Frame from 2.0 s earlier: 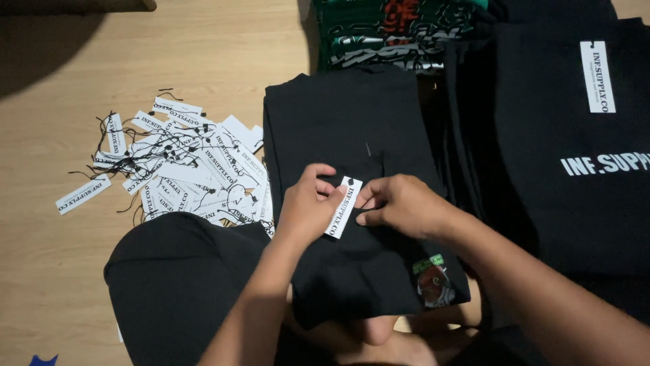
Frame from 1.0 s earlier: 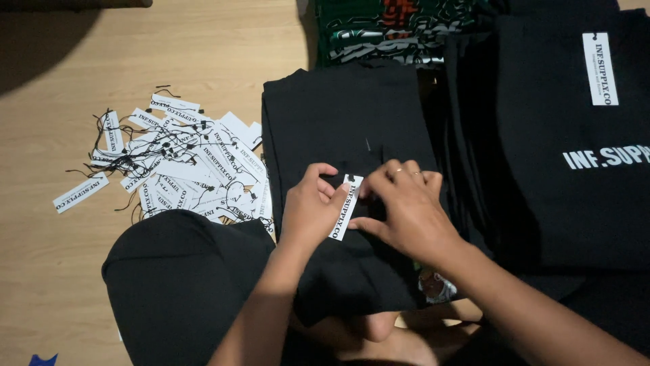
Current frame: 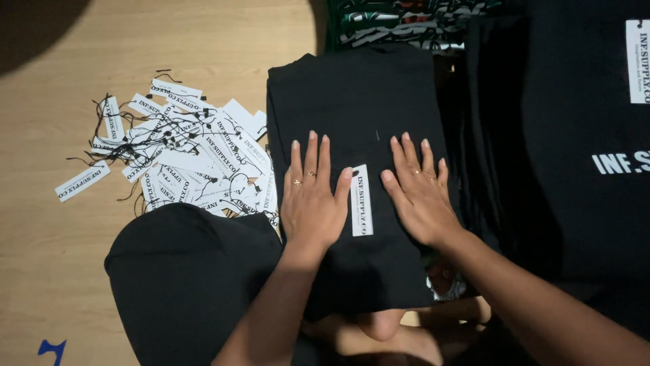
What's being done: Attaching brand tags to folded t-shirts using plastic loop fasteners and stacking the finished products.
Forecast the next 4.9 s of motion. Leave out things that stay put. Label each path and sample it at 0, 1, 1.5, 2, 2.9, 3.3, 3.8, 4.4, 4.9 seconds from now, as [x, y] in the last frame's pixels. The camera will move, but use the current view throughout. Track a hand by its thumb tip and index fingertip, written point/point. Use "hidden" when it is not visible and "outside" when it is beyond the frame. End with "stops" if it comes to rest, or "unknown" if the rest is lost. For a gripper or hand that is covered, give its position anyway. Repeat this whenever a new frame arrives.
left hand: [349, 169]/[324, 141] [372, 187]/[363, 163] [370, 181]/[364, 157] [392, 214]/[365, 153] [370, 193]/[375, 172] [371, 197]/[371, 172] [369, 190]/[349, 147] [328, 192]/[311, 166] [309, 172]/[284, 162]
right hand: [385, 173]/[393, 141] [383, 210]/[361, 171] [379, 216]/[359, 184] [382, 214]/[369, 199] [374, 212]/[382, 189] [373, 209]/[383, 194] [390, 184]/[398, 155] [406, 203]/[420, 169] [433, 177]/[465, 154]

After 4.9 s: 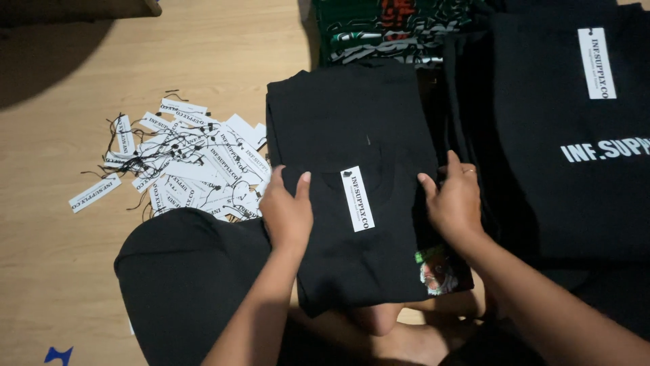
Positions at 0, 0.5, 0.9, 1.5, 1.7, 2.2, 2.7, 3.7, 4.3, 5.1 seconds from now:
folded black t-shirt with colorful chest logo: [373, 234] [372, 234] [370, 228] [372, 231] [371, 232] [370, 229] [371, 231] [366, 197] [358, 147] [357, 141]
white brand tag with black loop: [357, 198] [357, 199] [357, 194] [358, 195] [357, 196] [357, 195] [357, 196] [351, 162] [341, 100] [336, 87]
left hand: [305, 176]/[282, 167] [303, 174]/[286, 170] [305, 148]/[282, 158] [304, 168]/[281, 177] [302, 172]/[286, 177] [298, 174]/[282, 158] [315, 184]/[296, 168] [291, 140]/[274, 133] [281, 85]/[275, 72] [333, 119]/[305, 89]
right hand: [423, 178]/[452, 155] [420, 170]/[440, 153] [422, 147]/[428, 143] [412, 174]/[435, 166] [415, 182]/[439, 149] [418, 180]/[437, 161] [414, 179]/[417, 134] [421, 133]/[429, 119] [412, 79]/[423, 63] [387, 113]/[407, 76]

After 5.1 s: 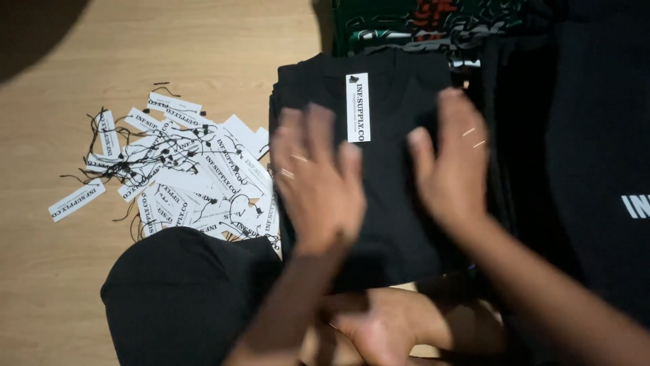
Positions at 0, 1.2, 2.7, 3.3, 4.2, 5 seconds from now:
folded black t-shirt with colorful chest logo: [378, 173] [371, 179] [639, 156] [644, 165] stops
white brand tag with black loop: [357, 108] [358, 110] [628, 35] [639, 67] stops
stack of folded black t-shirts with white print: [377, 165] [377, 165] [377, 165] [377, 165] [377, 165] [384, 207]
left hand: [351, 145]/[319, 107] [312, 196]/[289, 210] [588, 161]/[574, 83] outside [332, 210]/[285, 203] [337, 203]/[282, 207]
right hand: [414, 135]/[441, 94] [459, 177]/[469, 170] outside outside [439, 201]/[461, 166] [422, 190]/[450, 182]

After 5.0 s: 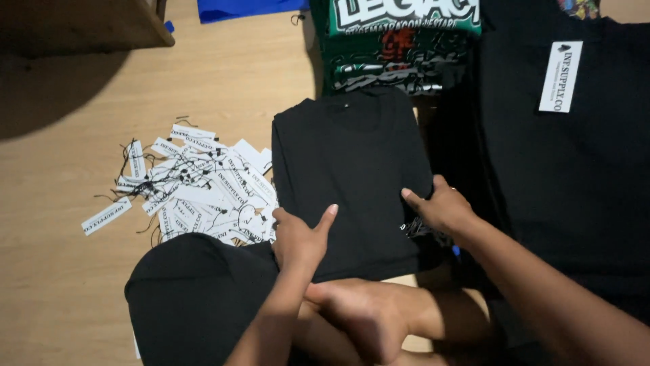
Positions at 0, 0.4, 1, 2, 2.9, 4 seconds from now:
stack of folded black t-shirts with white print: [355, 185] [354, 188] [355, 185] [353, 187] [374, 270] [378, 263]
left hand: [328, 205]/[282, 213] [323, 210]/[278, 207] [318, 206]/[278, 206] [307, 196]/[277, 206] [353, 277]/[313, 235] [344, 233]/[354, 202]
right hand: [404, 192]/[430, 186] [403, 194]/[426, 198] [403, 190]/[427, 192] [381, 195]/[401, 200] [441, 310]/[459, 226] [361, 240]/[367, 205]

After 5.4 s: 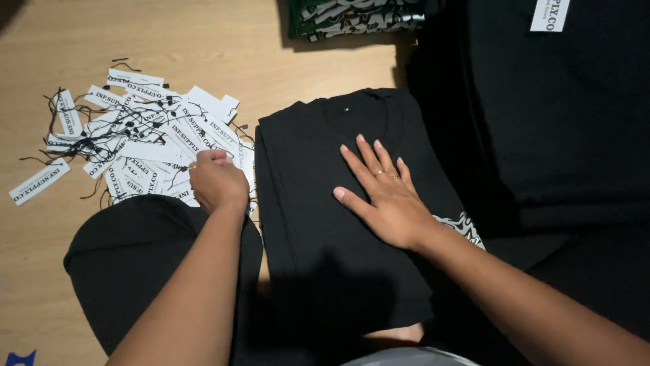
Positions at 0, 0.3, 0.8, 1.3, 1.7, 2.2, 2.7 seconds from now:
left hand: [225, 161]/[223, 161] [250, 142]/[238, 152] [249, 151]/[250, 142] [242, 161]/[229, 159] [218, 164]/[214, 162] [203, 138]/[215, 145] [232, 175]/[217, 173]

